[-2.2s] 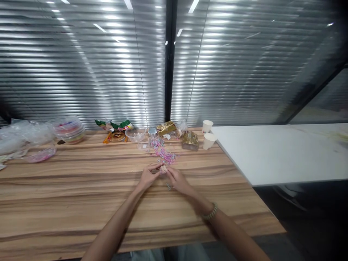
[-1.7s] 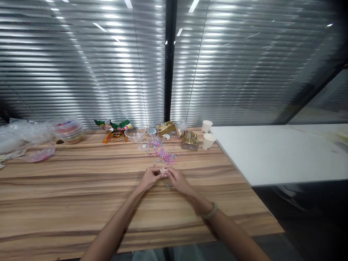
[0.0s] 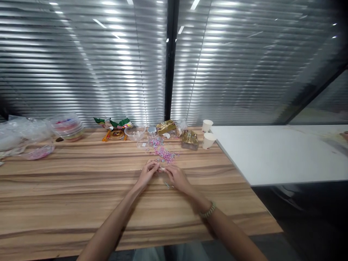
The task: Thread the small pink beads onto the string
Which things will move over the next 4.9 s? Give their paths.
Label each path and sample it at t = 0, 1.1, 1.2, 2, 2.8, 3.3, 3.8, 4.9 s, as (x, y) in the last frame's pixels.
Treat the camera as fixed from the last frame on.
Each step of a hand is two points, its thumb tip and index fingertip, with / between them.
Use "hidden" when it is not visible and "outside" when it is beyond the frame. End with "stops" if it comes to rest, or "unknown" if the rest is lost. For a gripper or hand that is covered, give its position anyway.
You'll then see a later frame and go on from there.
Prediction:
cream folded strip: (163, 169) (163, 168) (163, 169) (179, 159) (174, 161) (172, 166) hidden (172, 165)
left hand: (160, 165)/(160, 171) (161, 166)/(161, 162) (159, 163)/(162, 163) (157, 165)/(158, 162) (163, 168)/(165, 162) (164, 167)/(162, 164) (165, 169)/(167, 167) (168, 172)/(166, 172)
right hand: (165, 171)/(162, 173) (165, 170)/(161, 170) (165, 170)/(161, 170) (177, 159)/(175, 162) (172, 163)/(170, 163) (166, 167)/(169, 171) unknown

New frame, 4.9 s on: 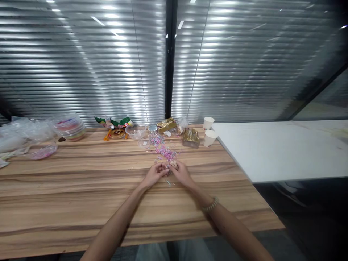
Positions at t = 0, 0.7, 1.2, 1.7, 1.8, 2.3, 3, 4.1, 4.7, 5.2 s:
cream folded strip: (173, 164) (176, 161) (171, 165) (166, 163) (166, 163) (164, 167) (164, 168) (168, 161) (168, 162) (164, 168)
left hand: (170, 170)/(168, 170) (169, 170)/(169, 172) (163, 165)/(165, 163) (161, 164)/(162, 160) (162, 165)/(162, 161) (163, 168)/(164, 164) (164, 169)/(165, 169) (167, 166)/(170, 166) (166, 165)/(165, 168) (164, 166)/(163, 169)
right hand: (170, 166)/(171, 169) (171, 164)/(173, 167) (166, 167)/(166, 166) (168, 165)/(164, 166) (168, 164)/(165, 165) (166, 168)/(165, 168) (166, 171)/(162, 171) (170, 162)/(169, 169) (169, 163)/(167, 168) (169, 170)/(165, 168)

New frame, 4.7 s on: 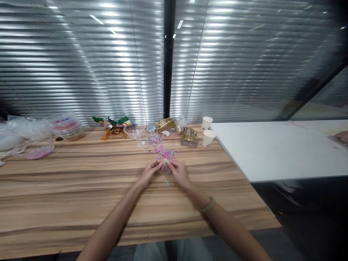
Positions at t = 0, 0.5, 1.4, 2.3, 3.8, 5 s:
cream folded strip: (165, 161) (162, 167) (162, 161) (162, 163) stops
left hand: (163, 164)/(163, 167) (162, 165)/(161, 168) (163, 166)/(163, 157) (160, 163)/(159, 161) (162, 165)/(162, 162) (163, 166)/(165, 165)

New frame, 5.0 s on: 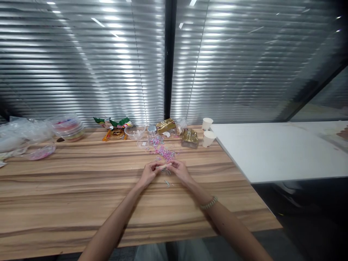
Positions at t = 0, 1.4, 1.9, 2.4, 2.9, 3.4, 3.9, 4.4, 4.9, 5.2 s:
left hand: (164, 167)/(166, 166) (159, 162)/(158, 159) stops
right hand: (166, 166)/(167, 164) (169, 162)/(170, 159) stops

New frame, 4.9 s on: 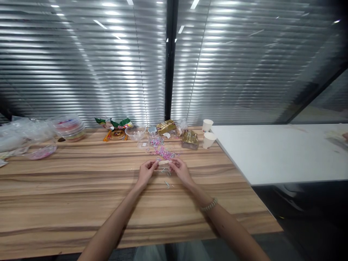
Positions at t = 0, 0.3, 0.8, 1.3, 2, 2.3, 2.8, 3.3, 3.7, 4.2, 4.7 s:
right hand: (169, 163)/(170, 161) (170, 161)/(171, 163) (170, 162)/(170, 161) (170, 161)/(171, 163) (169, 162)/(170, 162) (169, 163)/(169, 161) (169, 163)/(169, 162) (169, 162)/(170, 163) (170, 163)/(169, 162) (170, 162)/(170, 161) (206, 146)/(203, 145)

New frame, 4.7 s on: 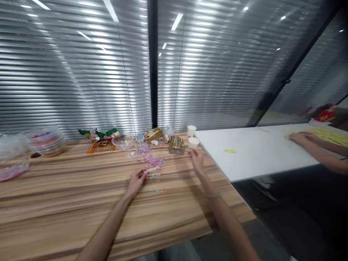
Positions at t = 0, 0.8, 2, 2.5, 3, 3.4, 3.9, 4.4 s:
cream folded strip: (152, 170) (155, 168) (149, 172) (105, 184) outside stops
yellow folded strip: (230, 151) hidden (163, 166) (168, 161) (167, 163) (167, 162) (166, 162) (157, 173)
left hand: (150, 172)/(149, 170) (150, 172)/(149, 171) (147, 171)/(147, 169) (102, 171)/(103, 173) (28, 184)/(25, 180) (137, 167)/(138, 166) (148, 168)/(148, 169) (151, 173)/(151, 171)
right hand: (191, 150)/(188, 149) (228, 154)/(225, 151) (162, 161)/(162, 160) (165, 161)/(165, 159) (164, 161)/(164, 160) (164, 161)/(164, 160) (163, 162)/(162, 160) (152, 172)/(150, 168)

